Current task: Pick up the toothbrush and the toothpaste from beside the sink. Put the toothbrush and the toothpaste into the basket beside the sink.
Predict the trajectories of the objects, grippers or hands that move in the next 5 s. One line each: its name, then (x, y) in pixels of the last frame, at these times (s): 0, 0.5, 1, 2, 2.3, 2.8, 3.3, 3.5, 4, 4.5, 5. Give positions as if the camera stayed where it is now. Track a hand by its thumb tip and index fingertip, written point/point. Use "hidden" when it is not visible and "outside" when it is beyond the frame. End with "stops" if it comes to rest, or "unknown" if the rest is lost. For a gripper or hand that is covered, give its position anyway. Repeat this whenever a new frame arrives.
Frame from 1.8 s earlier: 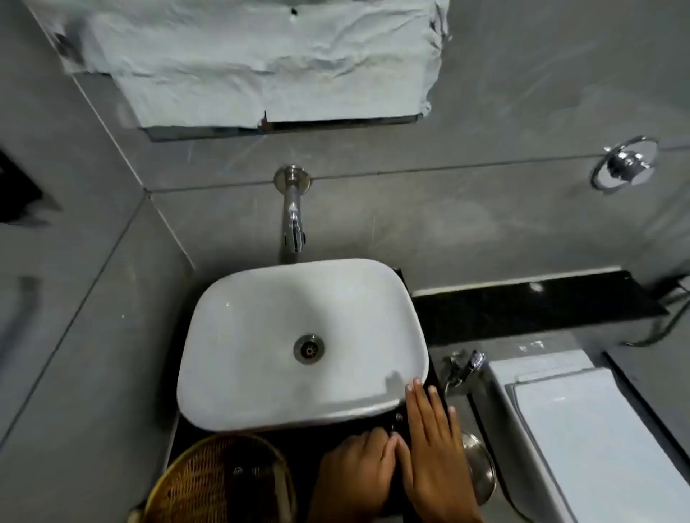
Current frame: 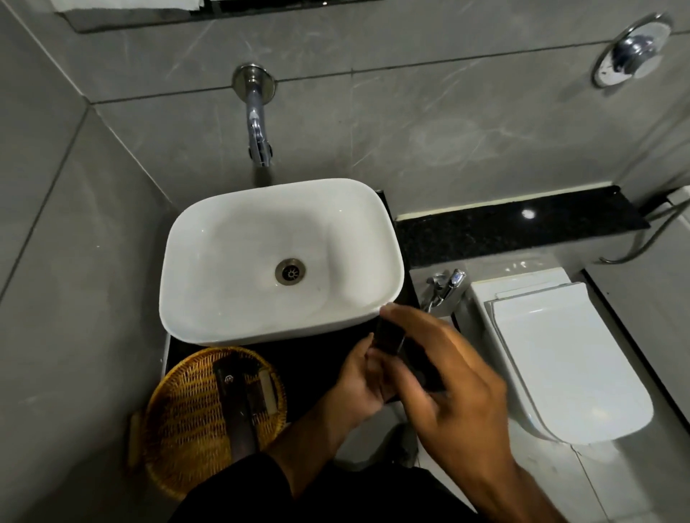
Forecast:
white toothbrush: hidden (375, 332) (394, 347) (440, 384) (397, 408) (254, 470) (219, 448) (213, 454) (195, 412) (206, 398) (200, 400)
small blue and white toothpaste tube: hidden (367, 354) (378, 360) (404, 373) (359, 404) (222, 466) (181, 425) (179, 421) (185, 406) (194, 410) (197, 411)
long dark brown cardboard box: (388, 338) (470, 289) (447, 347) hidden hidden hidden hidden hidden hidden hidden hidden
right hand: (382, 347)/(385, 309) (517, 300)/(543, 244) (438, 392)/(445, 367) (466, 375)/(451, 396) (365, 400)/(335, 411) (219, 429)/(213, 445) (202, 438)/(197, 428) (202, 449)/(200, 438) (203, 413)/(199, 410) (204, 415)/(207, 398) (206, 415)/(199, 411)

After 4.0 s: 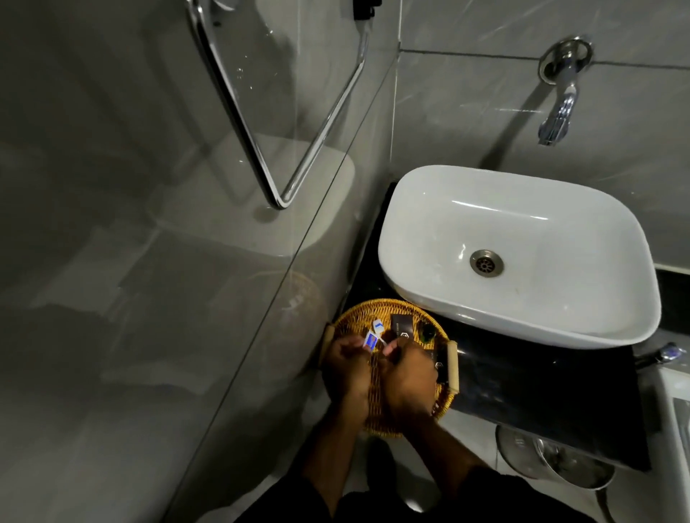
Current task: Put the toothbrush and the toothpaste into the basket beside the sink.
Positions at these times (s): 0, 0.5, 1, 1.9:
white toothbrush: (378, 350) (384, 343) (384, 342) (380, 368)
small blue and white toothpaste tube: (371, 341) (371, 348) (371, 351) (369, 371)
left hand: (366, 349)/(363, 339) (362, 352)/(363, 346) (364, 356)/(361, 348) (374, 370)/(348, 344)

